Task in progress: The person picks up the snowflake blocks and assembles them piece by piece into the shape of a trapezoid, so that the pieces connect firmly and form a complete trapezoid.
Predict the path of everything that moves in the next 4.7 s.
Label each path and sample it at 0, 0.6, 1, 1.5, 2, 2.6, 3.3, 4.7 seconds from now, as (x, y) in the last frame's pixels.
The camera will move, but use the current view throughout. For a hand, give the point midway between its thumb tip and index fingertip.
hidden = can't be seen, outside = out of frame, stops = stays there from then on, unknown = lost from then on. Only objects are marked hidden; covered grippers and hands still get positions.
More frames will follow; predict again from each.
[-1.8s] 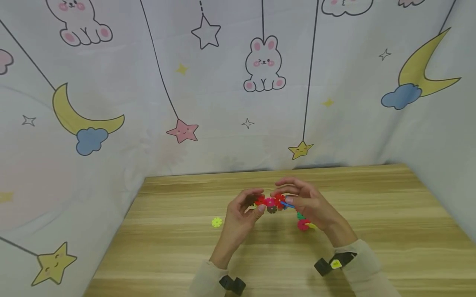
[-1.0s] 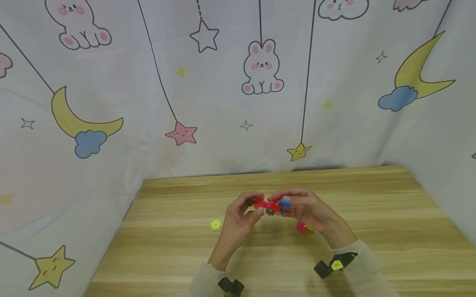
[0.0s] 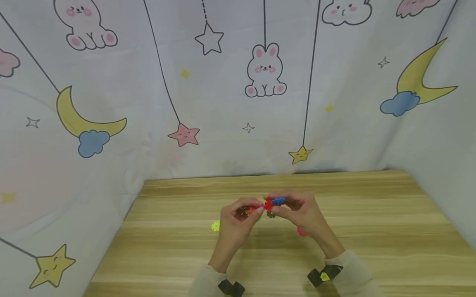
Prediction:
multicolored snowflake block chain: (263, 207) (262, 205) (261, 205) (270, 206) (269, 208) (264, 210) (252, 205) (254, 207)
brown snowflake block: (271, 214) (271, 214) (271, 214) (271, 214) (271, 214) (271, 214) (271, 214) (274, 204)
left hand: (259, 206) (258, 205) (257, 202) (258, 199) (262, 207) (260, 206) (246, 196) (247, 198)

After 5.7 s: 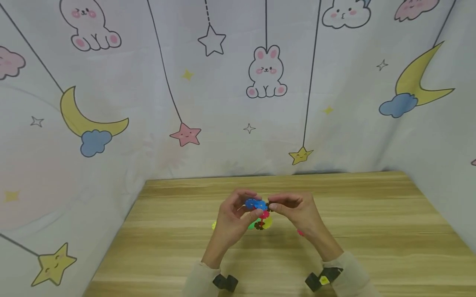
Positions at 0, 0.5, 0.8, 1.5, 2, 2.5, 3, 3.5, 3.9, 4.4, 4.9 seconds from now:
red and yellow snowflake block cluster: (305, 209) (305, 209) (305, 209) (305, 209) (305, 209) (304, 206) (296, 208) (296, 209) (290, 211) (293, 212) (298, 210)
pink and yellow snowflake block cluster: (301, 233) (301, 233) (301, 233) (301, 233) (301, 233) (307, 231) (311, 253) stops
right hand: (265, 202) (266, 203) (264, 201) (292, 189) (295, 199) (293, 203) (289, 207) (286, 208) (285, 207) (288, 206) (291, 204)

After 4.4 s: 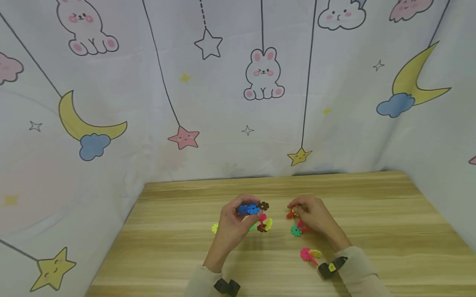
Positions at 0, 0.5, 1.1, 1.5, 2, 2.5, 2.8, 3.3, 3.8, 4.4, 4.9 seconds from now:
red and yellow snowflake block cluster: (292, 213) (297, 211) (298, 207) (292, 203) (288, 198) (283, 200) (281, 201) (281, 202) (277, 199) stops
right hand: (287, 207) (290, 205) (287, 205) (284, 201) (280, 194) (278, 196) (277, 196) (276, 196) (273, 195) (273, 189) (274, 191)

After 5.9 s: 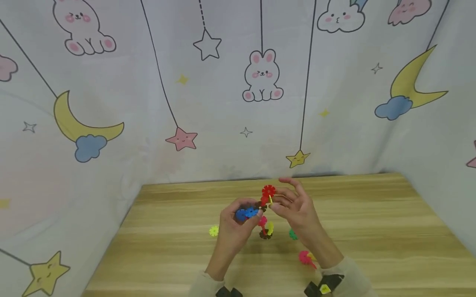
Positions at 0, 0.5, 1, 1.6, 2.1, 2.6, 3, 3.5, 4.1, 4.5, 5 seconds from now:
multicolored snowflake block chain: (258, 218) (270, 216) (267, 219) (267, 219) (255, 216) (231, 215) (227, 227) (227, 228) (235, 225) (245, 224) (253, 226)
brown snowflake block: (261, 206) hidden hidden hidden (249, 211) (225, 208) (224, 220) (224, 220) (232, 220) (242, 218) (249, 219)
red and yellow snowflake block cluster: (268, 196) (265, 200) (261, 206) (258, 207) (241, 201) (218, 196) (221, 205) (221, 205) (227, 207) (234, 205) (239, 208)
light green snowflake block: hidden hidden hidden hidden hidden (254, 220) (254, 220) (254, 220) (257, 208) (262, 203) (256, 207)
left hand: (257, 208) (257, 202) (257, 205) (258, 208) (242, 201) (218, 196) (219, 205) (220, 205) (227, 208) (234, 207) (240, 208)
right hand: (272, 190) (270, 192) (265, 198) (265, 200) (268, 195) (262, 200) (252, 209) (249, 214) (253, 206) (258, 200) (253, 204)

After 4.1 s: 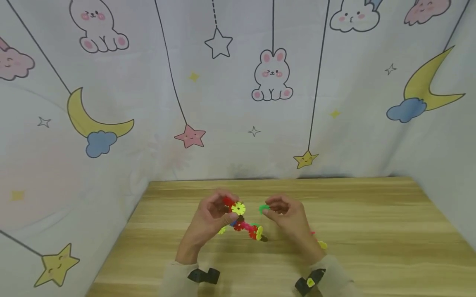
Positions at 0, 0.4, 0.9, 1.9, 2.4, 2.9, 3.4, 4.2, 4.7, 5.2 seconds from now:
multicolored snowflake block chain: (242, 224) (252, 223) (260, 225) (266, 227) (266, 226) (265, 225) (266, 228) (266, 229) (268, 229) (271, 231)
brown snowflake block: (239, 219) (249, 218) (256, 219) (261, 221) (261, 219) (259, 217) (261, 220) (261, 221) (263, 222) (267, 224)
red and yellow snowflake block cluster: (234, 206) (241, 204) (246, 207) (251, 209) (252, 205) (249, 204) (253, 206) (253, 206) (255, 207) (258, 210)
light green snowflake block: (264, 208) (269, 203) (263, 207) (265, 207) (267, 205) (264, 205) (268, 207) (269, 208) (270, 209) (273, 212)
teal, pink and red snowflake block cluster: (303, 235) (303, 235) (303, 235) (303, 235) (303, 235) (303, 235) (305, 230) (299, 214) (300, 203) (298, 202)
left hand: (234, 207) (241, 206) (247, 207) (254, 207) (254, 204) (251, 203) (254, 205) (255, 205) (256, 205) (263, 209)
right hand: (260, 206) (265, 200) (260, 204) (262, 206) (285, 202) (293, 220) (289, 225) (288, 211) (289, 198) (290, 198)

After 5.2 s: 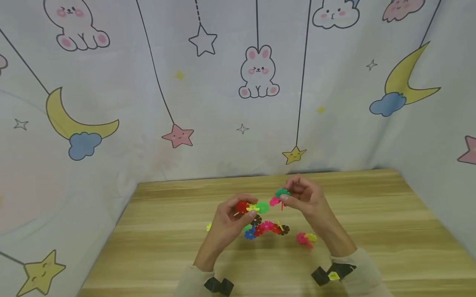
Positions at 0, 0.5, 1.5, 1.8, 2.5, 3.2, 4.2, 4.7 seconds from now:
multicolored snowflake block chain: (261, 227) (264, 228) (265, 225) (264, 225) (266, 225) (267, 225) (262, 214) (252, 211)
brown snowflake block: (257, 220) (259, 222) (257, 221) (256, 221) (259, 221) (260, 221) (255, 214) (244, 210)
red and yellow snowflake block cluster: (248, 207) (250, 210) (242, 213) (241, 213) (243, 213) (244, 214) (240, 213) (229, 208)
light green snowflake block: (263, 208) (265, 210) (261, 211) (260, 210) (262, 211) (263, 212) (253, 202) (239, 196)
teal, pink and red snowflake block cluster: (280, 197) (278, 200) (270, 201) (270, 200) (272, 200) (272, 200) (253, 188) (238, 181)
left hand: (253, 205) (256, 207) (255, 206) (254, 204) (256, 204) (257, 205) (243, 197) (230, 192)
right hand: (279, 194) (276, 196) (267, 199) (267, 199) (269, 200) (268, 200) (280, 203) (273, 192)

